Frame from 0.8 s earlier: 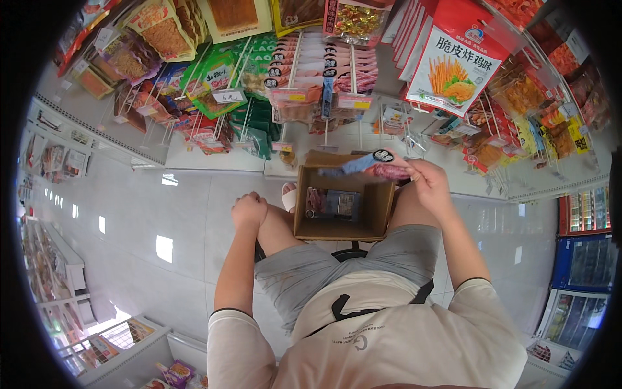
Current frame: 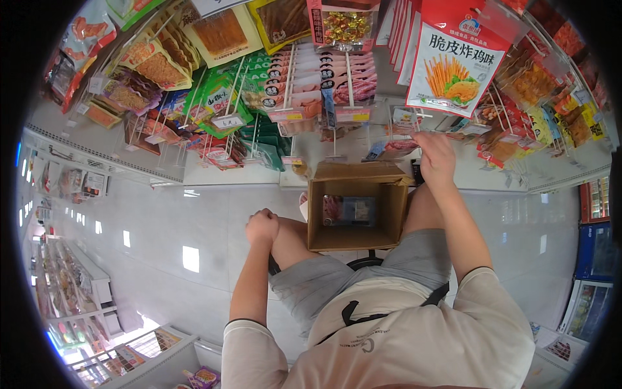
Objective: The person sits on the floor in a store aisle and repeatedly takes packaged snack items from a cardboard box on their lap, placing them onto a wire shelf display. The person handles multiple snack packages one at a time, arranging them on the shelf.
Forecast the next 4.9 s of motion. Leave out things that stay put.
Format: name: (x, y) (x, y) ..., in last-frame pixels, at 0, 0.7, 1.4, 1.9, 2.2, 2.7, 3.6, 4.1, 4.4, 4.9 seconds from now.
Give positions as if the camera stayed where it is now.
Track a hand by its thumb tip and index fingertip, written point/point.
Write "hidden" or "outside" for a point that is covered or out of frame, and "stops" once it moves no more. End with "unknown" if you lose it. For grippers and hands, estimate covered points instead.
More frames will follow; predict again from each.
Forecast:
pink and blue meat snack packet: (391, 150) (344, 134) (342, 122) (339, 98) (348, 107) hidden hidden hidden hidden hidden
pink and blue meat snack packet: (348, 211) (348, 211) (348, 211) (348, 211) (348, 211) (348, 211) (353, 215) (355, 215) (353, 215) (357, 228)
right hand: (423, 146)/(414, 135) (359, 117)/(353, 114) (349, 107)/(348, 106) (349, 70)/(353, 68) (372, 107)/(379, 91) (359, 210)/(356, 203) (369, 212)/(369, 206) (369, 218)/(371, 213) (373, 218)/(378, 214) (379, 261)/(380, 249)

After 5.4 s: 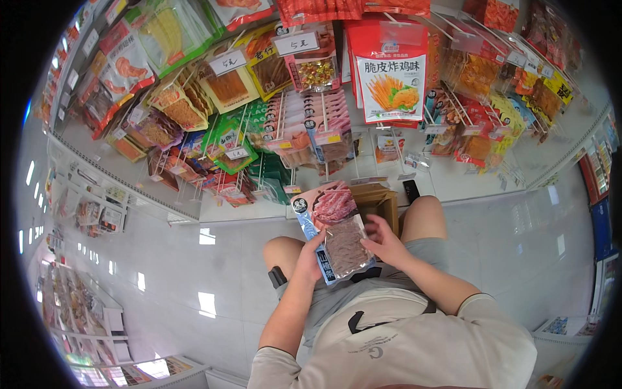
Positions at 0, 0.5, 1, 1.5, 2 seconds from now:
pink and blue meat snack packet: (334, 233) (362, 184) (335, 169) (330, 176) (329, 146)
left hand: (322, 230)/(333, 226) (300, 245)/(288, 234) (289, 256)/(275, 244) stops
right hand: (362, 246)/(363, 223) (376, 207)/(376, 194) (352, 188)/(353, 175) (344, 195)/(344, 184) (343, 157)/(346, 158)

